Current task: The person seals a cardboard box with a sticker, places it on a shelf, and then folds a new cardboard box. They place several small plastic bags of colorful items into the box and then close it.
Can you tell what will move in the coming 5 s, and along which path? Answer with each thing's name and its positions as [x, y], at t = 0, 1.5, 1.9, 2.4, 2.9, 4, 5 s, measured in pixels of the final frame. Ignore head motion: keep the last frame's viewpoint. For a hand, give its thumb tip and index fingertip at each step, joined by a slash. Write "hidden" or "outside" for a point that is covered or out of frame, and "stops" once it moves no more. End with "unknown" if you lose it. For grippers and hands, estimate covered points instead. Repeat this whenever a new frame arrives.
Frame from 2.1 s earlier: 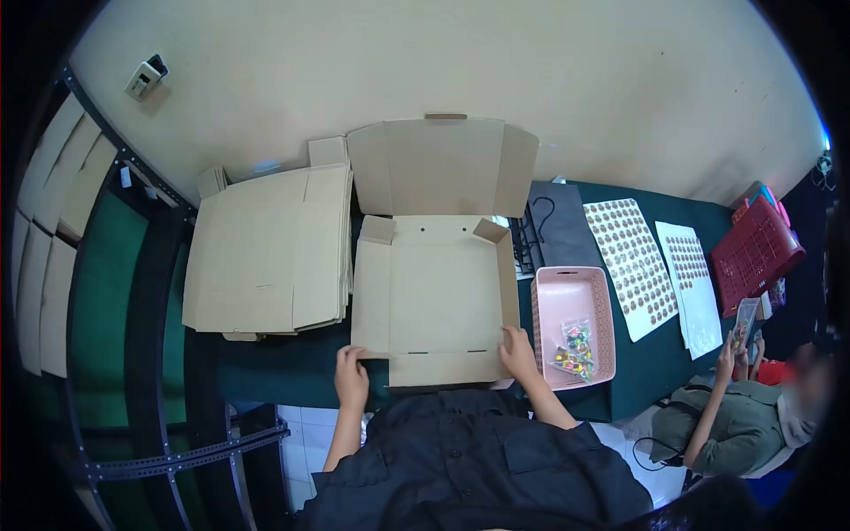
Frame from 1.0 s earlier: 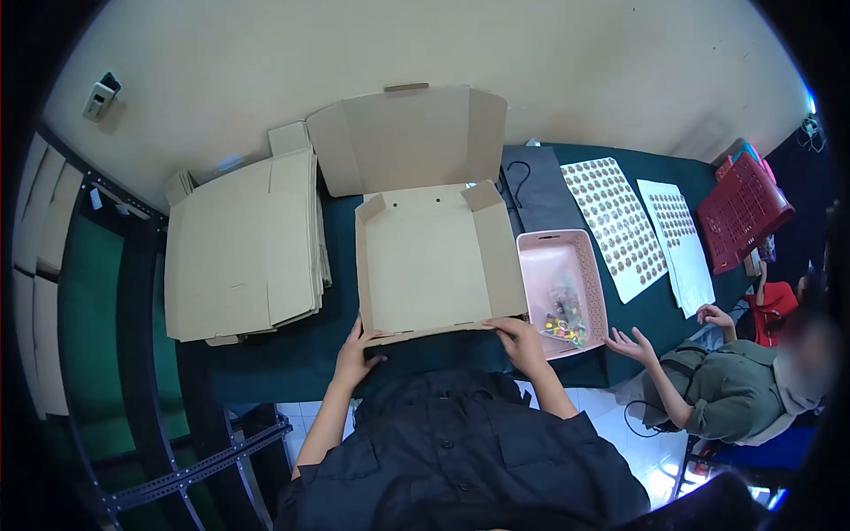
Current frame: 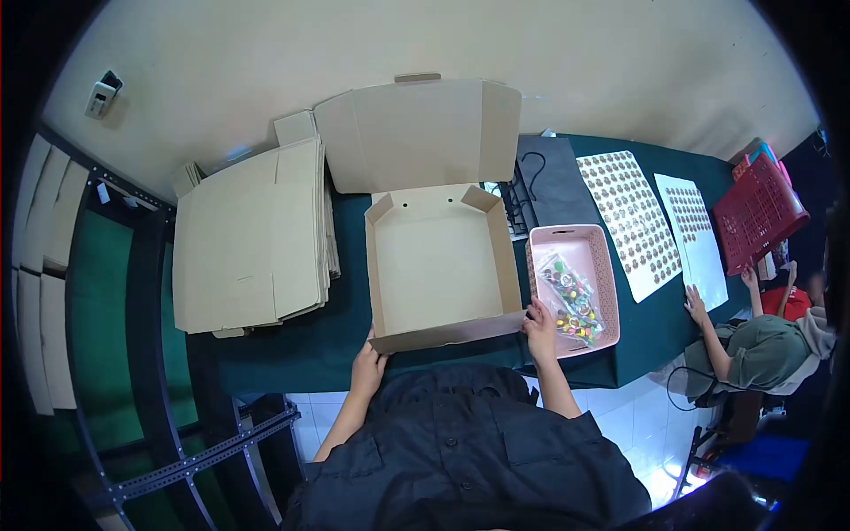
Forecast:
left hand: [388, 353]/[386, 338] [404, 346]/[413, 341] [410, 348]/[410, 332] [390, 331]/[373, 307] [382, 268]/[364, 247] [384, 224]/[378, 225] [364, 332]/[354, 311]
right hand: [526, 316]/[531, 299] [480, 338]/[467, 333] [489, 314]/[488, 299] [499, 315]/[512, 285] [493, 270]/[502, 234] [481, 227]/[488, 199] [503, 261]/[512, 242]

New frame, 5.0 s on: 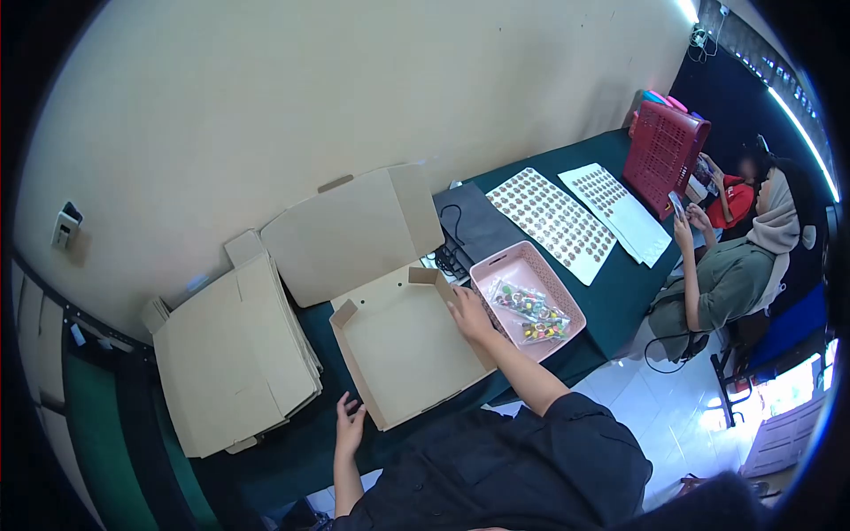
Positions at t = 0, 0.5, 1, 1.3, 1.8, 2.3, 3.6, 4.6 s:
clear zip bag of colorful items: [542, 331] [539, 334] [423, 357] [370, 368] [386, 382] stops
left hand: [363, 408]/[346, 393] [368, 397]/[363, 381] [418, 375]/[411, 356] [385, 373]/[382, 363] [388, 381]/[384, 372] [381, 380]/[383, 370] [404, 398]/[380, 381] [371, 388]/[372, 378]
right hand: [455, 304]/[456, 285] [544, 341]/[536, 326] [440, 358]/[439, 346] [406, 365]/[402, 342] [395, 383]/[387, 376] [396, 379]/[389, 372] [389, 388]/[384, 378] [394, 382]/[385, 375]

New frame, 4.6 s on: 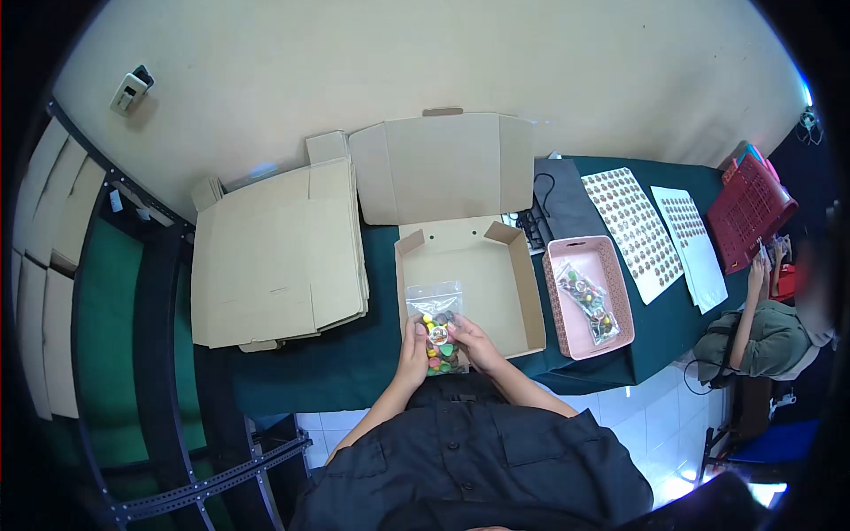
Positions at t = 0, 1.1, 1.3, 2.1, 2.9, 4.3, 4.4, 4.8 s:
clear zip bag of colorful items: [438, 329] [434, 337] [428, 349] [433, 326] [452, 305] [430, 320] [428, 319] [439, 325]
left hand: [422, 327]/[424, 318] [426, 328]/[434, 326] [413, 331]/[429, 324] [435, 328]/[430, 311] [415, 323]/[411, 300] [428, 326]/[432, 317] [421, 325]/[428, 318] [444, 338]/[439, 320]
right hand: [448, 328]/[439, 318] [447, 327]/[438, 327] [450, 330]/[436, 330] [439, 312]/[440, 295] [465, 305]/[453, 306] [442, 329]/[434, 318] [442, 327]/[432, 319] [443, 322]/[436, 314]

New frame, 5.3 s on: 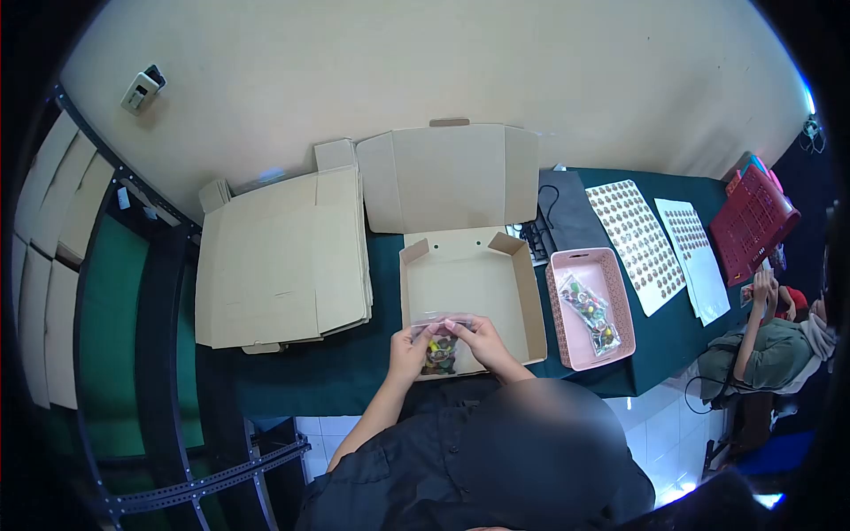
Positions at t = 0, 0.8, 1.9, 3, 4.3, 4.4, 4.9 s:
clear zip bag of colorful items: [440, 345] [430, 320] [426, 326] [424, 344] [421, 325] [422, 335] [424, 351]
left hand: [434, 328]/[438, 318] [425, 328]/[424, 308] [440, 356]/[419, 320] [428, 354]/[417, 324] [430, 349]/[420, 321] [428, 348]/[423, 328] [403, 341]/[412, 334]
right hand: [451, 324]/[441, 322] [436, 327]/[431, 305] [444, 309]/[433, 304] [434, 323]/[428, 315] [425, 338]/[429, 315] [426, 333]/[436, 314] [431, 324]/[424, 327]

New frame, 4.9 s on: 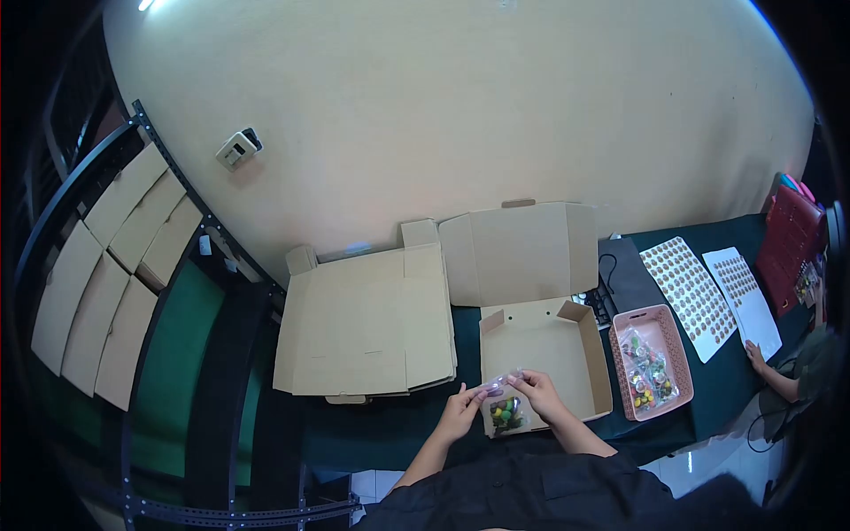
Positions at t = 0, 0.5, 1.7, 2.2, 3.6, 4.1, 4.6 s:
clear zip bag of colorful items: [503, 404] [489, 382] [507, 386] [525, 405] [517, 408] [523, 391] [523, 391]
left hand: [485, 394]/[493, 389] [499, 404]/[489, 382] [504, 403]/[494, 384] [498, 393]/[493, 383] [487, 414]/[480, 394] stops
right hand: [511, 379]/[504, 383] [518, 370]/[504, 367] [504, 389]/[498, 388] [511, 389]/[504, 393] [512, 408]/[515, 403] [563, 374]/[568, 358] [642, 386]/[655, 379]

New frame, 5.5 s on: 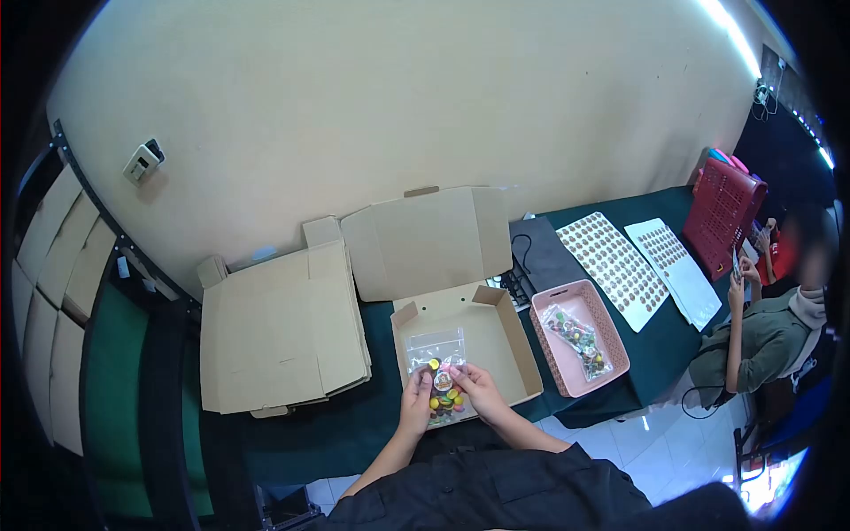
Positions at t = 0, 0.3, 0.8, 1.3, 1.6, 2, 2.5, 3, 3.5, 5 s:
clear zip bag of colorful items: [440, 376] [442, 378] [447, 379] [451, 382] [455, 384] [445, 381] [453, 383] [449, 385] [459, 385] [452, 394]
left hand: [429, 376]/[431, 366] [434, 379]/[437, 369] [439, 378]/[437, 369] [460, 395]/[444, 372] [457, 392]/[447, 373] [433, 382]/[436, 373] [461, 397]/[446, 374] [444, 385]/[441, 375] [464, 401]/[450, 377] [431, 385]/[444, 380]

